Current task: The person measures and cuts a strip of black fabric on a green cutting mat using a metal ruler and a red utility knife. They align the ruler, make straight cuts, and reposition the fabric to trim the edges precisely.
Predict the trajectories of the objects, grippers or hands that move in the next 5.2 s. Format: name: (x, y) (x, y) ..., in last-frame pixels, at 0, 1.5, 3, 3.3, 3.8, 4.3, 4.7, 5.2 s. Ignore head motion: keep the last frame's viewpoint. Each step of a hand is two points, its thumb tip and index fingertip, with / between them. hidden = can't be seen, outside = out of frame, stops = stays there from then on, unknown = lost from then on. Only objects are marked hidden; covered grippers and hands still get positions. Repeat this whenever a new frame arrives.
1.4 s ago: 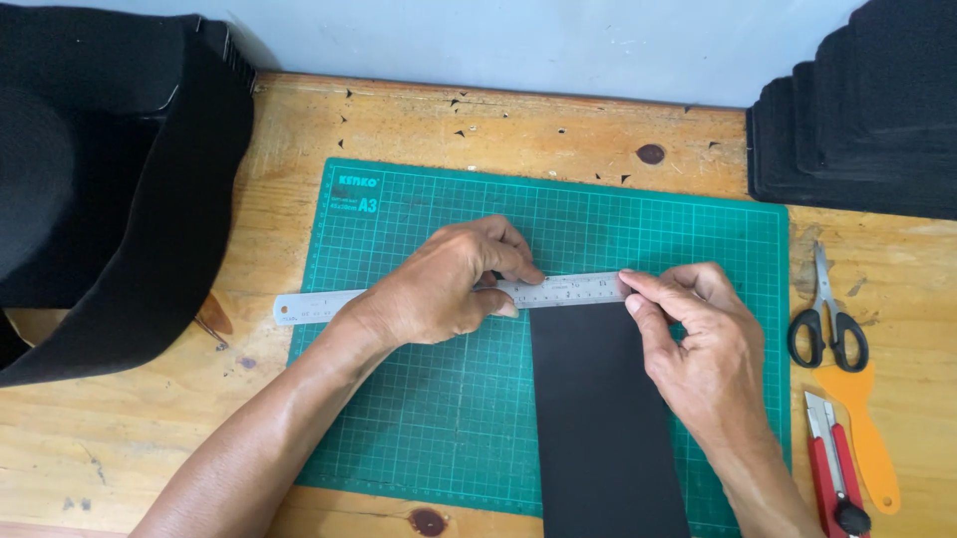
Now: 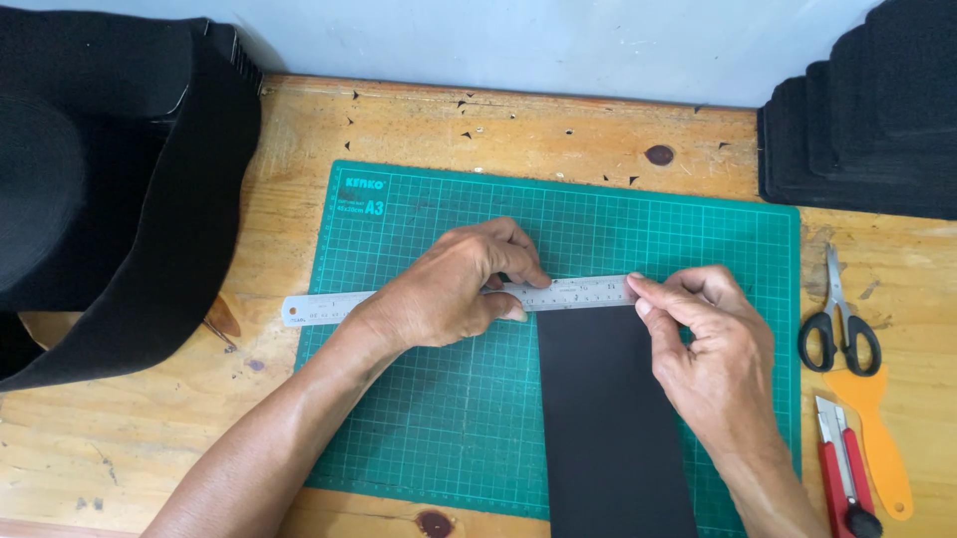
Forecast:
red utility knife: (845, 474) (845, 474) (845, 474) outside outside outside (813, 253) (734, 197)
left hand: (521, 316)/(550, 284) (519, 299)/(562, 305) (578, 329)/(624, 312) (581, 325)/(621, 311) (581, 324)/(623, 312) (582, 328)/(621, 313) (577, 325)/(627, 308) (578, 330)/(633, 307)
right hand: (645, 298)/(631, 277) (658, 313)/(623, 297) (862, 527)/(788, 432) outside/(817, 469) outside outside (707, 304)/(716, 256) (670, 246)/(679, 187)

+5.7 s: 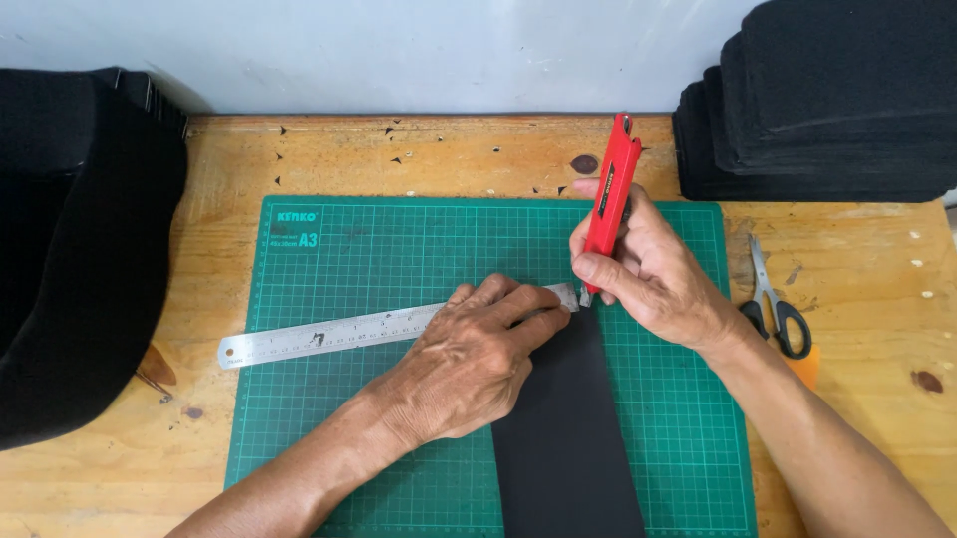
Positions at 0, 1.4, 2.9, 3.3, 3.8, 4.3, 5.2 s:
red utility knife: (609, 205) (608, 202) (585, 204) (590, 200) (604, 184) (597, 205) (595, 206)
right hand: (577, 258)/(571, 193) (578, 259)/(566, 189) (564, 270)/(550, 197) (565, 267)/(559, 197) (570, 247)/(569, 180) (572, 266)/(562, 194) (572, 269)/(559, 198)

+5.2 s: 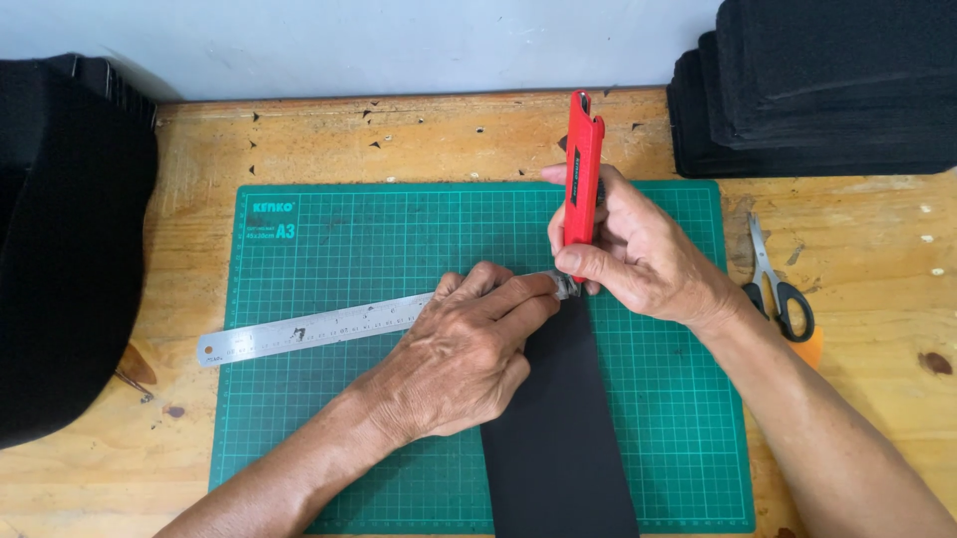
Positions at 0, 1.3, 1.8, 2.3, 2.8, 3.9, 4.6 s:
red utility knife: (580, 187) (585, 180) (584, 189) (582, 190) (584, 189) (616, 140) (624, 215)
right hand: (557, 255)/(543, 179) (553, 253)/(550, 183) (561, 260)/(548, 186) (560, 261)/(545, 186) (560, 262)/(547, 188) (575, 210)/(597, 127) (574, 300)/(572, 290)

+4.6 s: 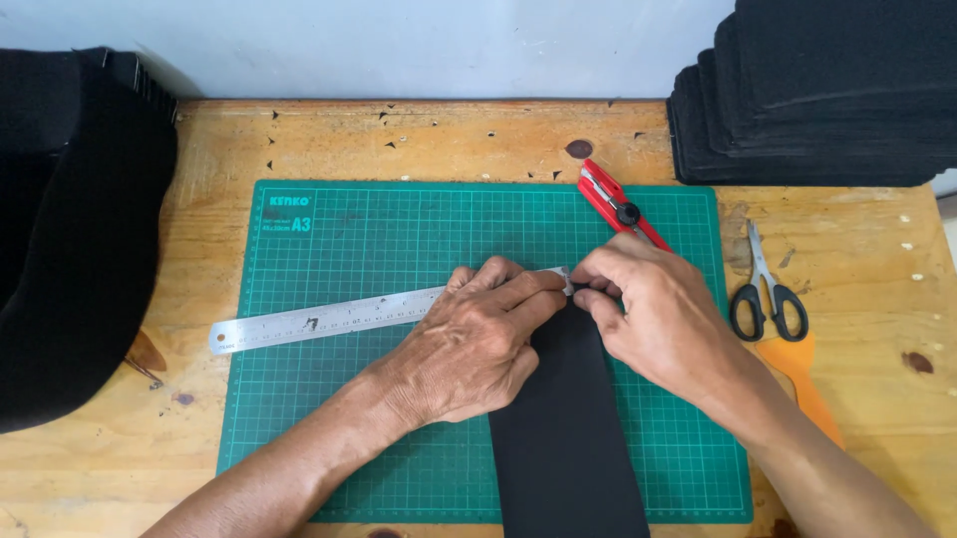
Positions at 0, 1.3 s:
left hand: (515, 336)/(561, 298) (448, 302)/(434, 306)
right hand: (581, 296)/(579, 286) (599, 398)/(603, 384)

